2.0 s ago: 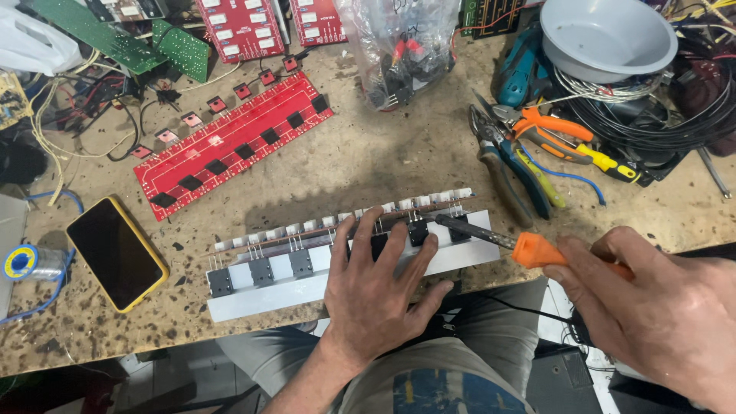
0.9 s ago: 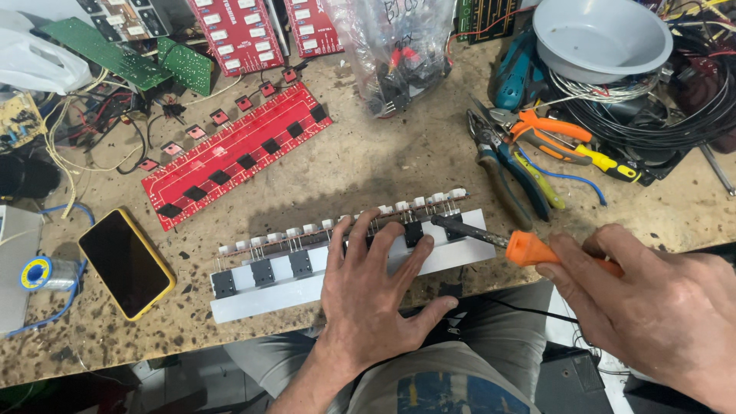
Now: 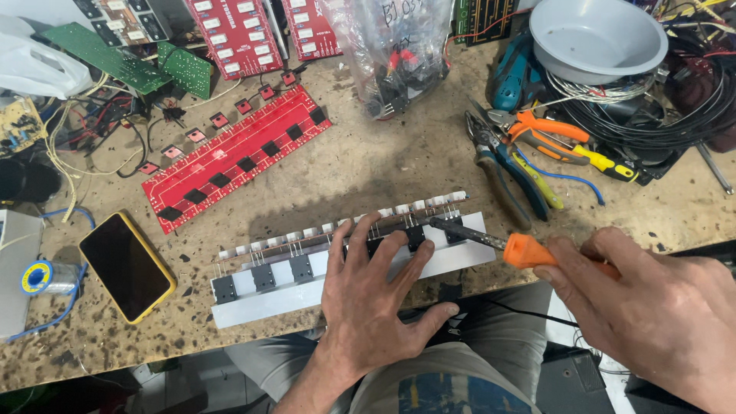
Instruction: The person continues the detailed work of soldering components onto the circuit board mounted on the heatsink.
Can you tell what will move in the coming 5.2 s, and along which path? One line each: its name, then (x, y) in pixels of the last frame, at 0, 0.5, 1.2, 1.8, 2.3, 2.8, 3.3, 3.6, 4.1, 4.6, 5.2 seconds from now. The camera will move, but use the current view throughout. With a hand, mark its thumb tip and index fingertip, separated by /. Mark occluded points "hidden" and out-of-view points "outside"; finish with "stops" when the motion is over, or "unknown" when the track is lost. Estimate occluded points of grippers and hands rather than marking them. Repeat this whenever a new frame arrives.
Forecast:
orange-handled soldering iron: (526, 252) (526, 253) (529, 256) (557, 243) (545, 246) (536, 249) stops
right hand: (554, 269)/(557, 238) (547, 262)/(561, 245) (552, 273)/(565, 246) (582, 257)/(598, 243) (570, 267)/(565, 234) (572, 262)/(555, 242) (567, 264)/(552, 238) (571, 271)/(555, 243) (584, 265)/(558, 245) stops

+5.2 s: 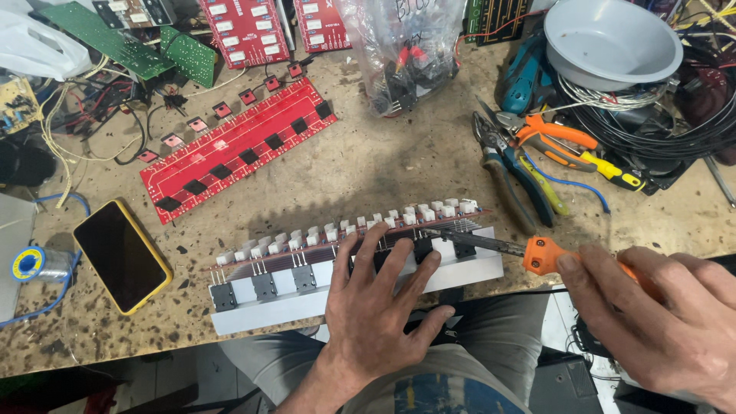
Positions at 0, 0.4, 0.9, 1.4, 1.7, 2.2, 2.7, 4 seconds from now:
orange-handled soldering iron: (544, 255) (551, 258) (608, 238) (590, 230) (580, 233) (556, 261) (549, 259) (586, 251)
circuit board on aluminium heatsink: (353, 267) (353, 267) (361, 264) (368, 263) stops
left hand: (453, 303)/(436, 259) (454, 302)/(436, 260) (456, 305)/(443, 263) (451, 303)/(452, 264) (456, 300)/(445, 258) (459, 306)/(446, 262) stops
right hand: (590, 278)/(568, 259) (594, 285)/(576, 261) (625, 266)/(643, 233) (600, 245)/(611, 234) (589, 245)/(601, 234) (583, 275)/(578, 258) (585, 270)/(573, 260) (607, 283)/(618, 263)

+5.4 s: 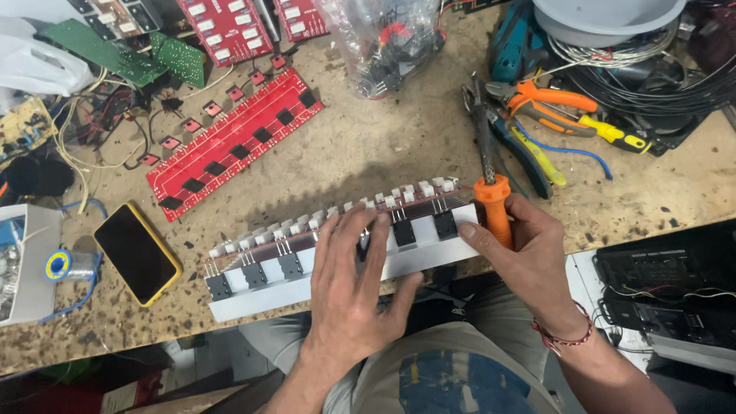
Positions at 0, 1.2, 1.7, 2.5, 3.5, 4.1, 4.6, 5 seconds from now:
orange-handled soldering iron: (492, 192) (502, 197) (512, 193) (580, 237) stops
left hand: (418, 267)/(388, 220) (452, 270)/(471, 226) (449, 264)/(454, 235) (468, 271)/(457, 234) stops
right hand: (463, 227)/(483, 229) (486, 227)/(490, 206) (507, 220)/(502, 208) (605, 254)/(603, 231) (613, 253)/(601, 235) (613, 252)/(600, 232) (615, 261)/(603, 241) (637, 261)/(605, 244)

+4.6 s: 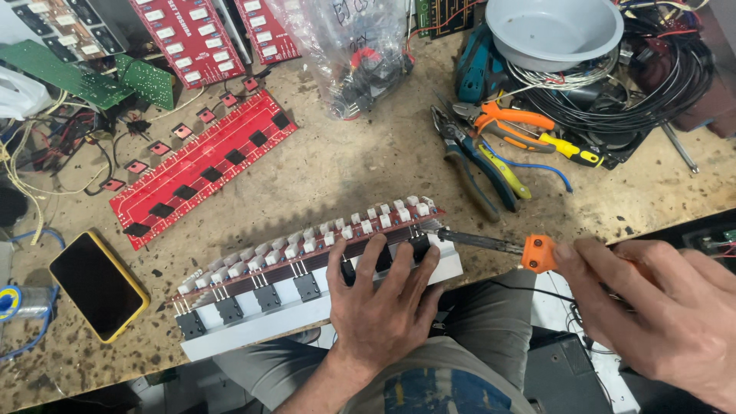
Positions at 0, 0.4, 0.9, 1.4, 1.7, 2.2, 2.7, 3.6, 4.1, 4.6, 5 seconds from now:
orange-handled soldering iron: (539, 253) (539, 253) (537, 258) (537, 259) (537, 259) (535, 258) (539, 258) (561, 261) (586, 227) (548, 255) (541, 256)
right hand: (574, 271)/(562, 252) (593, 270)/(564, 255) (579, 294)/(566, 269) (572, 297)/(565, 271) (569, 293)/(567, 278) (576, 300)/(568, 275) (587, 297)/(572, 272) (621, 326)/(597, 271) (595, 244)/(623, 241) (582, 280)/(572, 262) (581, 283)/(568, 267)

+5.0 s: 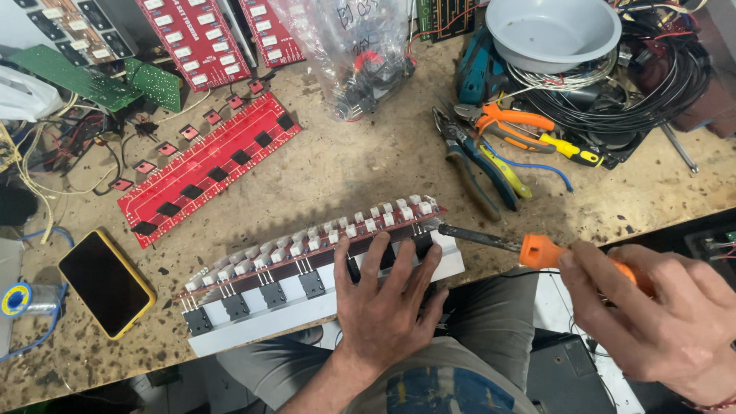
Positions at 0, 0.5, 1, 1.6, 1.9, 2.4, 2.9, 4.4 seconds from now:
orange-handled soldering iron: (539, 252) (541, 254) (537, 257) (539, 257) (538, 256) (539, 257) (590, 251) (470, 201)
right hand: (579, 278)/(566, 262) (574, 282)/(568, 265) (569, 282)/(567, 272) (572, 288)/(567, 268) (567, 288)/(566, 270) (569, 288)/(567, 268) (619, 297)/(624, 271) (447, 229)/(447, 211)

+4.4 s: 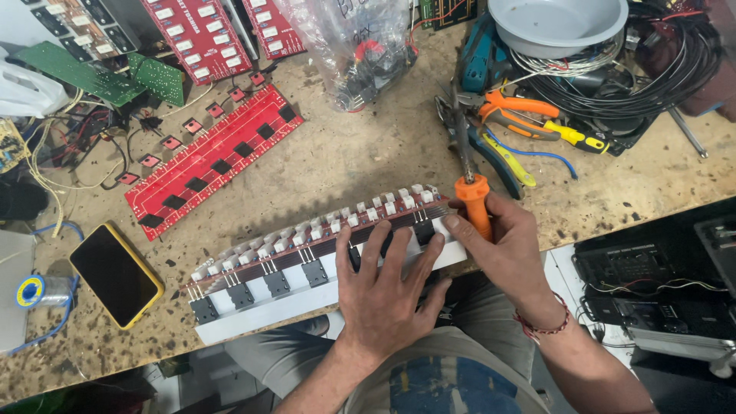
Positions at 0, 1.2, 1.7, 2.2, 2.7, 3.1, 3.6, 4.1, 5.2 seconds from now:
orange-handled soldering iron: (473, 191) (468, 195) (473, 199) (489, 209) (536, 193) (530, 190) (531, 187) (526, 248) (497, 248)
circuit board on aluminium heatsink: (325, 263) (327, 262) (325, 265) (329, 268) (358, 258) (371, 253) (360, 256) (353, 261) (349, 260)
left hand: (447, 273)/(441, 238) (338, 294)/(286, 269) (184, 323)/(160, 261) (188, 333)/(161, 271) (222, 319)/(199, 261) (294, 318)/(259, 277) (400, 296)/(396, 264) (389, 283)/(396, 264) (380, 278)/(394, 262)
right hand: (449, 219)/(450, 201) (448, 218)/(445, 202) (447, 223)/(449, 215) (474, 224)/(472, 226) (499, 208)/(497, 210) (498, 202)/(495, 212) (501, 201)/(500, 211) (544, 269)/(542, 229) (523, 256)/(508, 234)

